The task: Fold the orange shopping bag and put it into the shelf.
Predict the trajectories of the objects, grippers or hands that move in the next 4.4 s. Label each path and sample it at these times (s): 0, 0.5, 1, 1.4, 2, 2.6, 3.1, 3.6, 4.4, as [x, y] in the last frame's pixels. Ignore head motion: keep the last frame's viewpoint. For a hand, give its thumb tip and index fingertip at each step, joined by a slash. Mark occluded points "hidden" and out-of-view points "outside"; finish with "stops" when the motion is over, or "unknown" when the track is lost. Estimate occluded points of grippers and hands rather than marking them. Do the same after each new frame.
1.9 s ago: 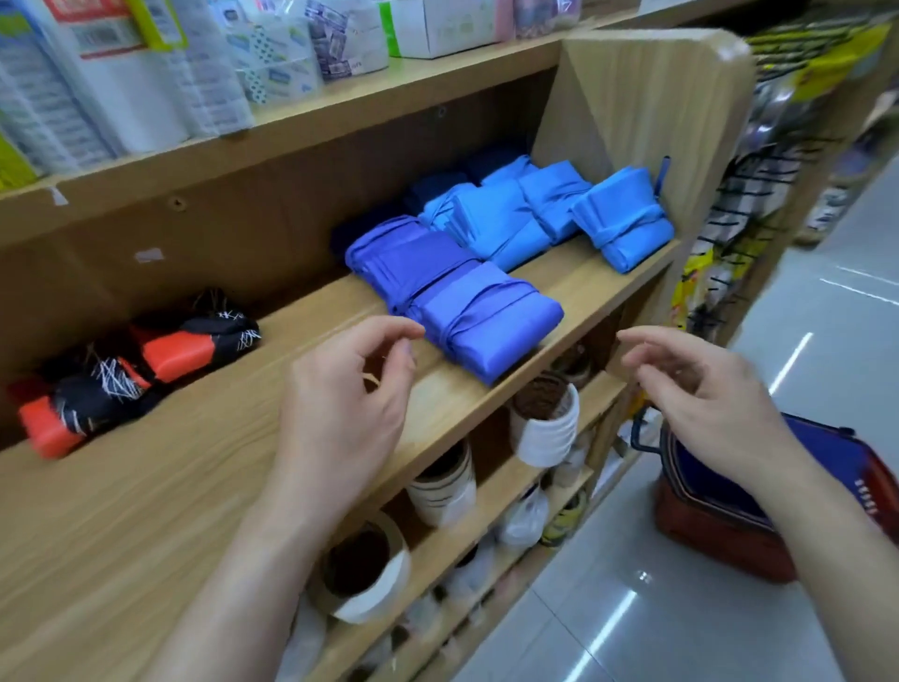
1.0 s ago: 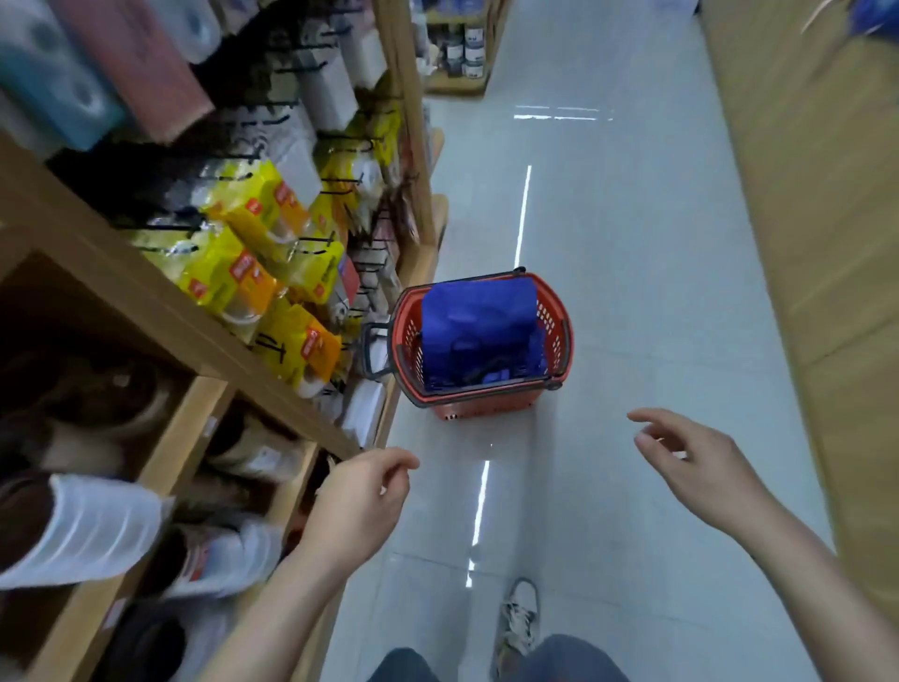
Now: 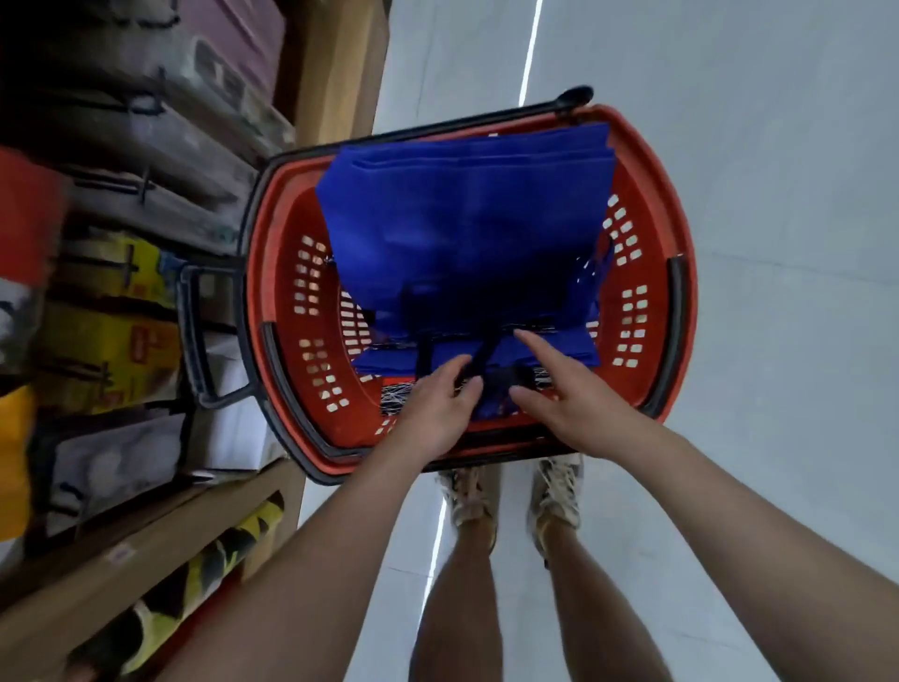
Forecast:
orange shopping bag with black handles: [400, 397] [506, 385] [498, 345] [493, 327] [407, 375] hidden hidden hidden hidden
left hand: [478, 380]/[473, 360] [460, 368]/[466, 388] [470, 393]/[429, 303] [411, 366]/[428, 372] [128, 377]/[161, 369] unknown
right hand: [509, 390]/[514, 331] [547, 408]/[546, 395] [660, 245]/[663, 280] [694, 176]/[689, 182] [612, 179]/[600, 172] unknown

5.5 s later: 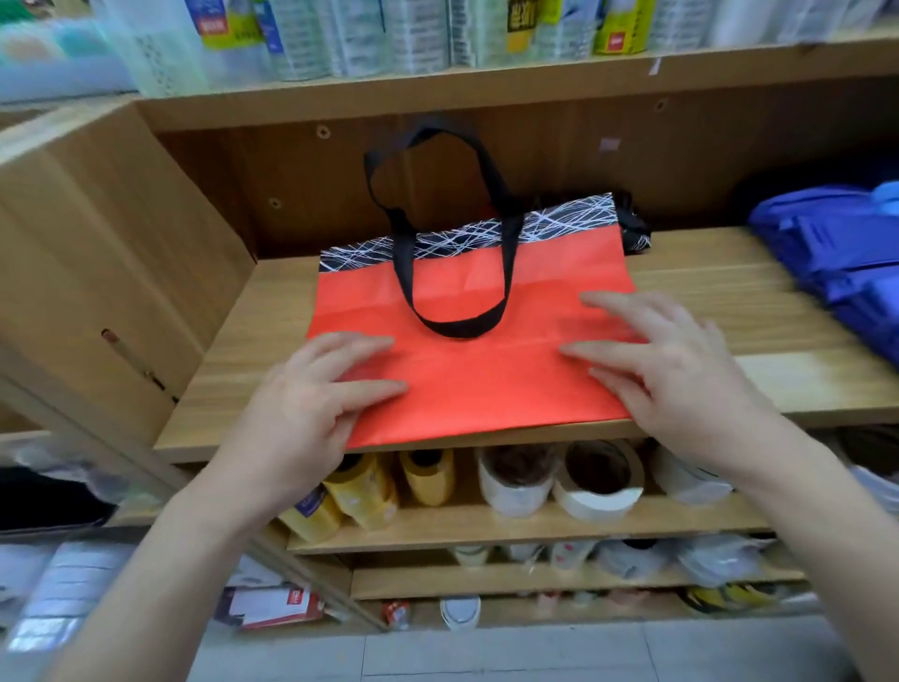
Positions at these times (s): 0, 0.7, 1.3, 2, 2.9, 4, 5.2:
orange shopping bag with black handles: [475, 330] [486, 370] [483, 343] [467, 357] [456, 372] [456, 352] [466, 345]
left hand: [369, 393]/[404, 378] [346, 444]/[409, 424] [376, 345]/[338, 341] [330, 406]/[353, 380] [392, 449]/[392, 346] [438, 402]/[401, 308] [457, 348]/[444, 349]
right hand: [589, 370]/[558, 348] [488, 329]/[447, 263] [581, 321]/[575, 311] [611, 427]/[566, 363] [547, 350]/[531, 290] [467, 347]/[477, 327] [502, 260]/[476, 302]

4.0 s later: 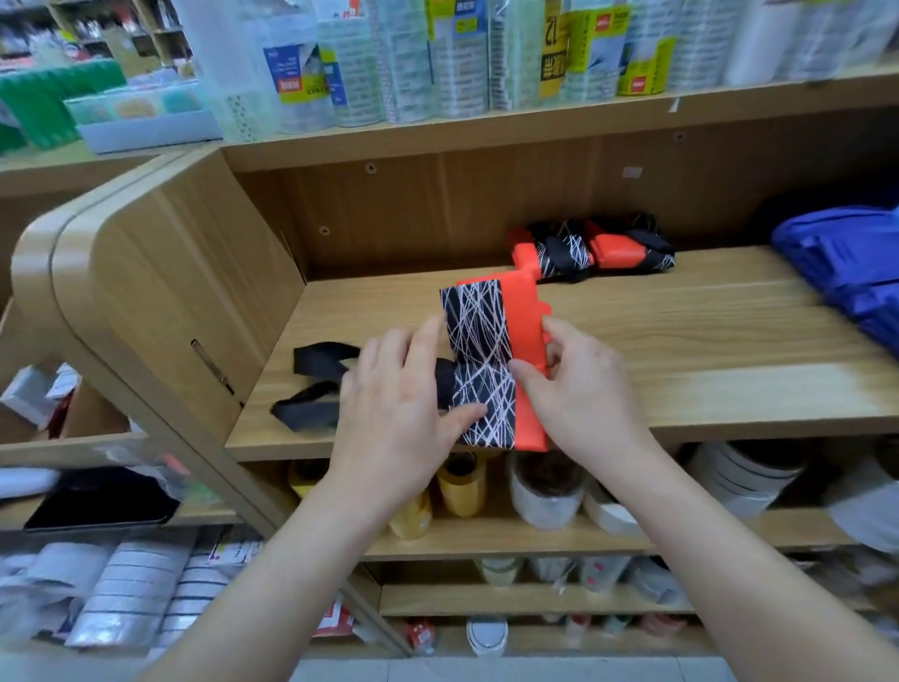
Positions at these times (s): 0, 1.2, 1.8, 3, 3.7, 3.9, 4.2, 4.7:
orange shopping bag with black handles: [496, 361] [506, 354] [530, 364] [560, 368] [563, 377] [552, 380] [589, 434] [664, 449]
left hand: [480, 407]/[446, 321] [496, 357]/[484, 359] [521, 384]/[499, 359] [434, 457]/[460, 425] [363, 259]/[447, 256] [393, 225]/[482, 223] [407, 335]/[404, 291] [465, 326]/[457, 344]
right hand: [506, 357]/[515, 339] [541, 277]/[516, 315] [500, 370]/[536, 352] [534, 364]/[552, 344] [543, 373]/[467, 324] [528, 377]/[471, 347] [519, 397]/[545, 424] [569, 411]/[561, 439]

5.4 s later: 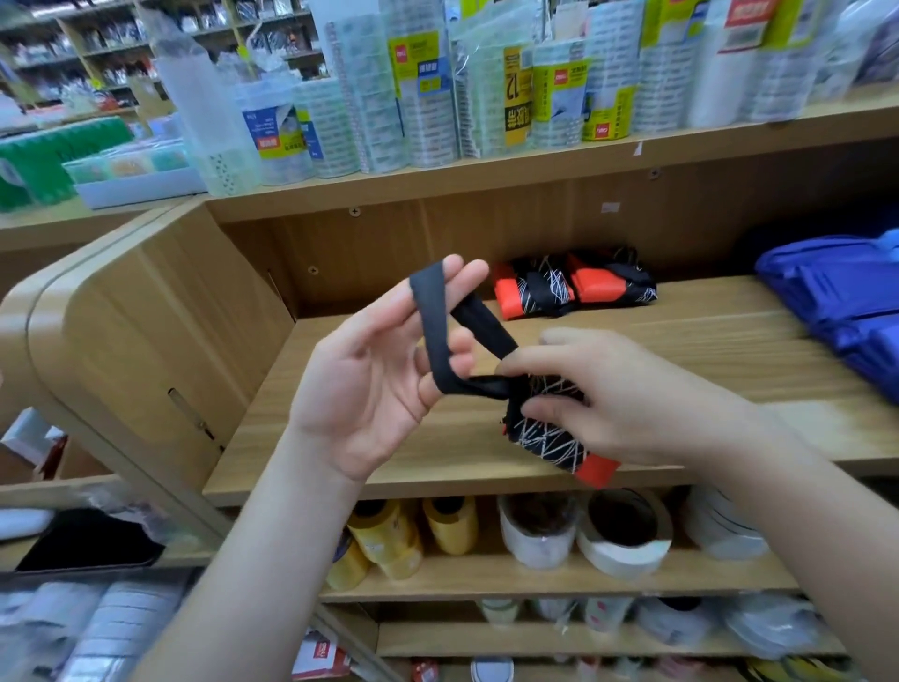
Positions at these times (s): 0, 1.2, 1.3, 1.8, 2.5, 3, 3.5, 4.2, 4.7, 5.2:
orange shopping bag with black handles: [556, 429] [578, 418] [568, 402] [591, 391] [614, 408] [590, 415] [614, 366] [622, 351] [584, 352] [498, 317]
left hand: [426, 296]/[477, 271] [475, 287]/[526, 284] [481, 289]/[515, 293] [504, 377]/[540, 359] [489, 310]/[509, 287] [513, 318]/[522, 355] [593, 409]/[583, 378] [592, 402]/[582, 387] [618, 390]/[580, 330] [496, 310]/[480, 295]
right hand: [515, 401]/[480, 369] [525, 396]/[491, 354] [528, 381]/[518, 352] [567, 358]/[557, 336] [590, 355]/[562, 357] [569, 364]/[565, 352] [615, 327]/[617, 318] [658, 334]/[662, 308] [663, 300]/[606, 324] [622, 320]/[617, 287]

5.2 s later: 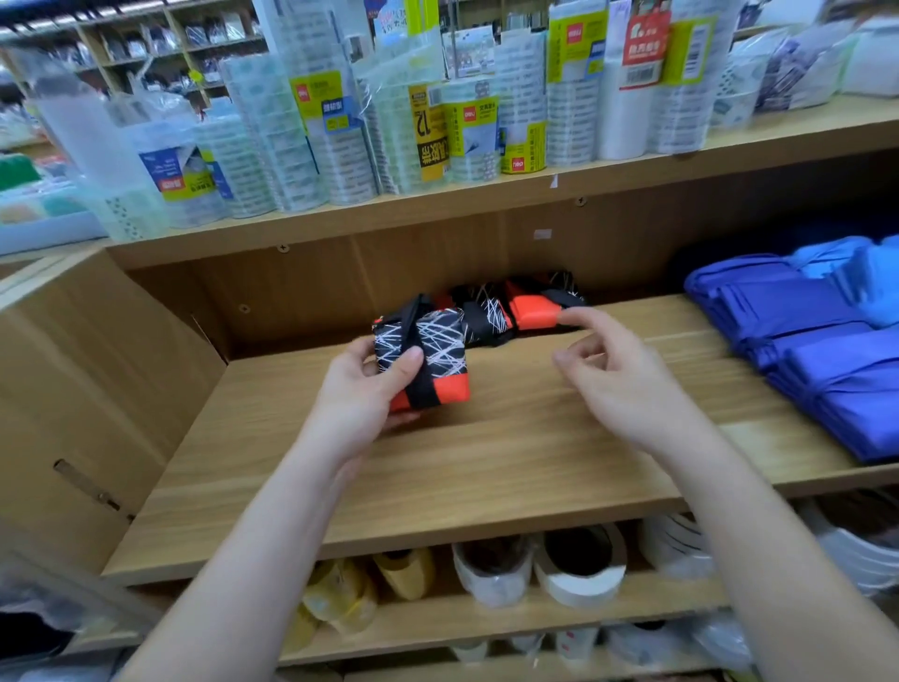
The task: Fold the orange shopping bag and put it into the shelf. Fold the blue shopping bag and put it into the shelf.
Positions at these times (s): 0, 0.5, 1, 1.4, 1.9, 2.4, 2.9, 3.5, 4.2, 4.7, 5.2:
orange shopping bag with black handles: [423, 357] [515, 382] [553, 355] stops
left hand: [423, 349]/[409, 333] [517, 408]/[517, 356] [562, 387]/[542, 344] [536, 362]/[527, 336] [679, 498]/[704, 494] outside outside outside outside outside outside
right hand: [551, 352]/[544, 319] [569, 319]/[557, 299] [571, 342]/[568, 316] [635, 359]/[630, 317] outside unknown

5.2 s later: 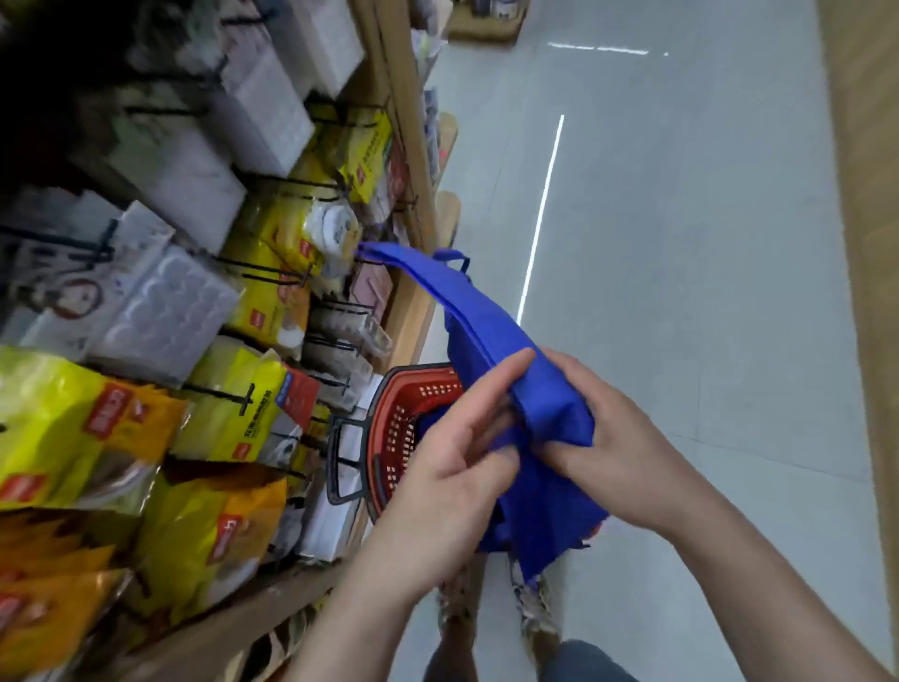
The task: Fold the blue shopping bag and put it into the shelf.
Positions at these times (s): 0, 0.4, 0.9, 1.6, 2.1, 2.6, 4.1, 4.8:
blue shopping bag: [513, 401] [503, 604] outside hidden hidden hidden hidden hidden
left hand: [508, 462]/[546, 367] [296, 531]/[307, 512] outside unknown
right hand: [539, 440]/[511, 346] [582, 480]/[521, 481] outside unknown

